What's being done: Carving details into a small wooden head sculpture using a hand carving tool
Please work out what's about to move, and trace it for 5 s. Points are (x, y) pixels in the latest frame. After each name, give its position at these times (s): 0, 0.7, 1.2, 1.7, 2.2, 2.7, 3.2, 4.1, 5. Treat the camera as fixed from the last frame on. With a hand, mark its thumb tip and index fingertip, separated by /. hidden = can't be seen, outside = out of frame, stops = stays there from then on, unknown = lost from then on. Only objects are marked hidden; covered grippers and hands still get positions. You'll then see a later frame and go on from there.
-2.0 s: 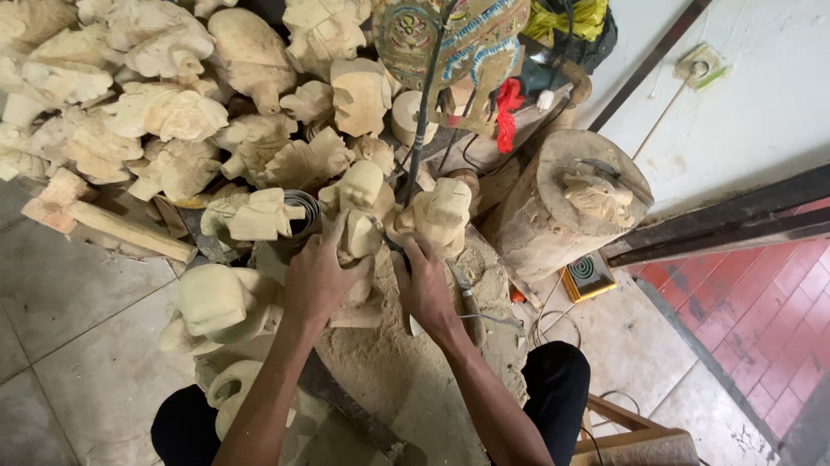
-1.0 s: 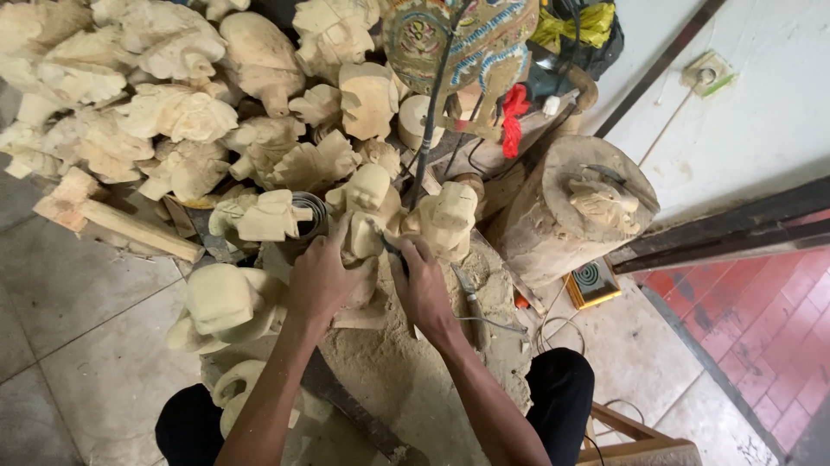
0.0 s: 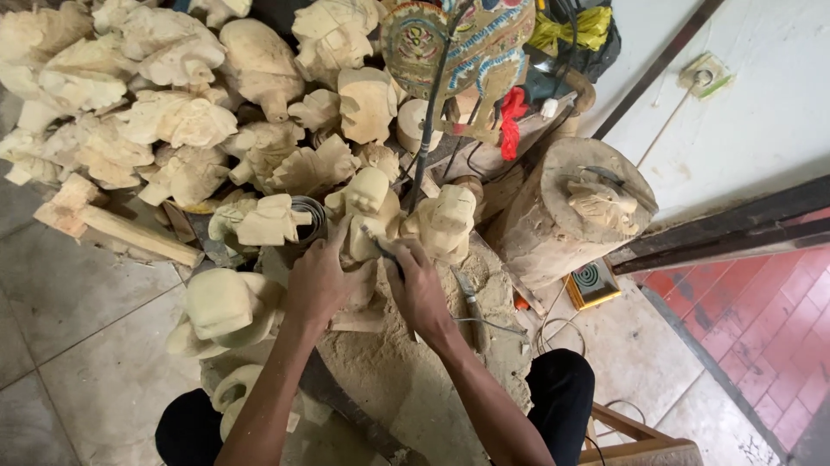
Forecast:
dark-handled carving tool: (388, 251) (394, 245) (390, 247) (390, 258) (391, 262) (396, 260) (394, 266) stops
left hand: (370, 260)/(346, 217) (373, 262)/(348, 219) (373, 261)/(348, 219) (369, 262)/(347, 217) (369, 262)/(347, 218) (373, 272)/(350, 218) (378, 288)/(347, 222) (381, 285)/(349, 219) (380, 291)/(354, 222)
right hand: (382, 263)/(378, 252) (390, 258)/(384, 246) (389, 263)/(388, 251) (392, 274)/(388, 261) (396, 279)/(388, 263) (396, 276)/(393, 262) (393, 279)/(388, 261) (396, 281)/(389, 267) (397, 285)/(397, 277)

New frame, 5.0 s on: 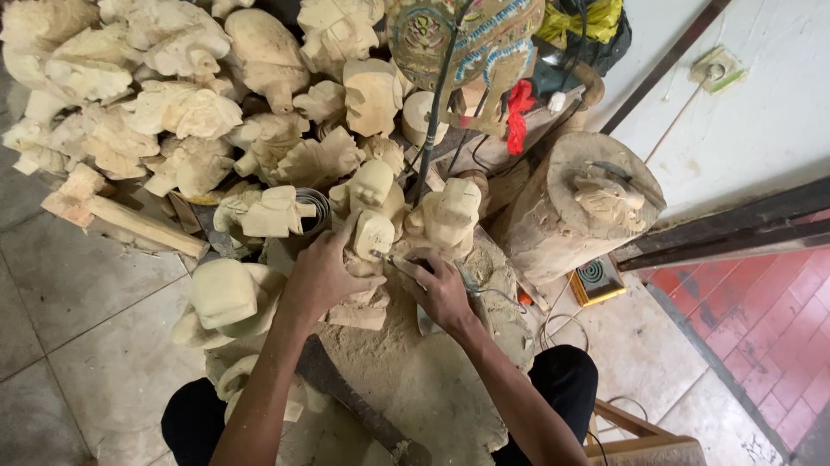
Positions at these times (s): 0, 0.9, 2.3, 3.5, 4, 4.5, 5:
dark-handled carving tool: (402, 263) (396, 264) (390, 248) (394, 259) (395, 268) (399, 265) (397, 243)
right hand: (401, 277)/(401, 269) (395, 277)/(392, 266) (388, 260)/(379, 248) (392, 272)/(386, 262) (393, 278)/(388, 269) (394, 272)/(391, 261) (398, 256)/(394, 240)

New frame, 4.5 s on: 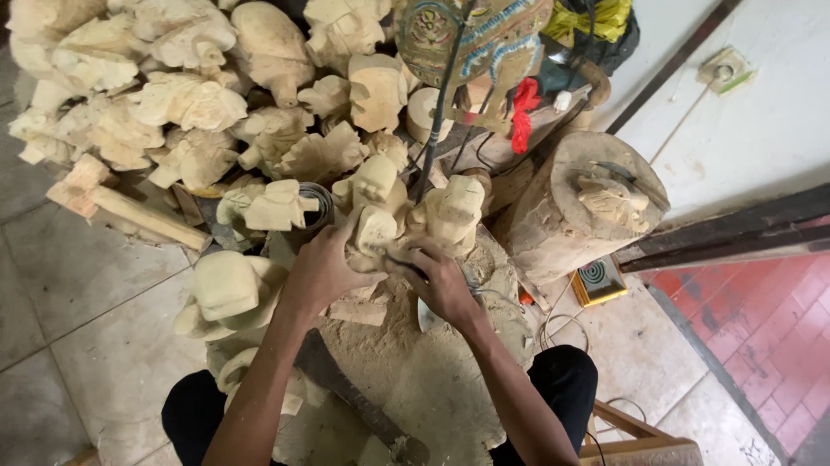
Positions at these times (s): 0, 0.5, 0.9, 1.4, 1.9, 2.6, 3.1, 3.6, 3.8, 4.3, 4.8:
dark-handled carving tool: (401, 261) (400, 239) (405, 239) (408, 237) (402, 250) (400, 263) (404, 271) (406, 274) (403, 273) (403, 272) (407, 266)
right hand: (396, 269)/(393, 257) (400, 252)/(396, 236) (401, 248)/(396, 234) (402, 247)/(401, 236) (399, 259)/(393, 249) (396, 272)/(393, 261) (400, 274)/(397, 265) (402, 277)/(399, 272) (399, 280)/(396, 273) (398, 279)/(395, 271) (405, 272)/(401, 263)

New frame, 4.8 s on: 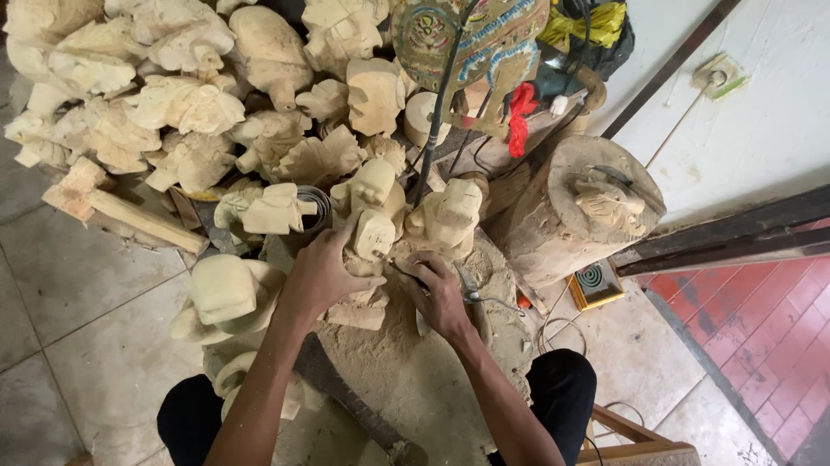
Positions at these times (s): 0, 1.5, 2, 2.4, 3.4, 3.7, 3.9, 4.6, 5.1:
dark-handled carving tool: (405, 269) (399, 259) (395, 267) (403, 248) (411, 247) (411, 245) (410, 246) (435, 246) (418, 250)
left hand: (384, 283)/(359, 213) (378, 285)/(358, 212) (385, 276)/(355, 215) (385, 285)/(359, 214) (384, 282)/(359, 214) (385, 283)/(360, 210) (384, 280)/(359, 210) (383, 278)/(364, 218) (391, 254)/(357, 188)
right hand: (403, 276)/(399, 267) (403, 270)/(398, 261) (395, 276)/(391, 266) (401, 259)/(400, 251) (406, 246)/(405, 248) (407, 251)/(405, 243) (404, 255)/(402, 248) (428, 257)/(433, 239) (412, 260)/(413, 242)

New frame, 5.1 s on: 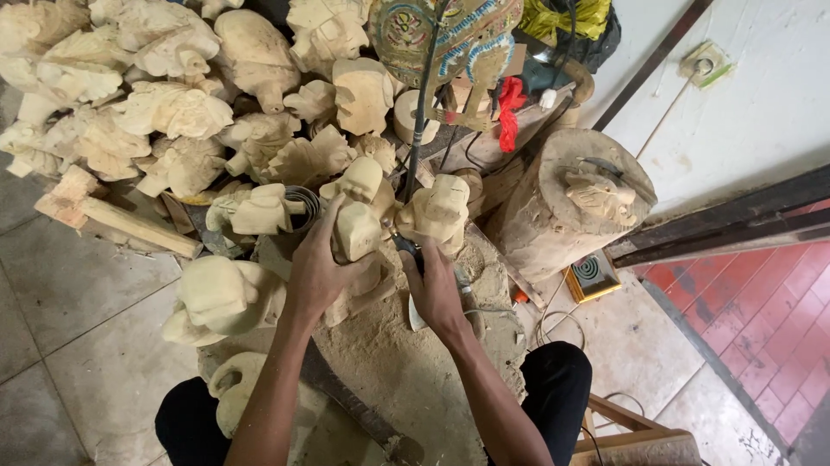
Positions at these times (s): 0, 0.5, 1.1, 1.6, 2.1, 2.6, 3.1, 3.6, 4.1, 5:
dark-handled carving tool: (406, 245) (388, 236) (389, 237) (387, 238) (387, 234) (385, 238) (385, 237) (392, 240) (394, 238) (387, 236)
right hand: (400, 255)/(401, 237) (384, 248)/(385, 243) (384, 249)/(383, 243) (385, 250)/(385, 249) (387, 244)/(386, 240) (383, 252)/(383, 246) (376, 252)/(384, 258) (384, 250)/(391, 257) (386, 247)/(394, 254) (379, 248)/(381, 248)

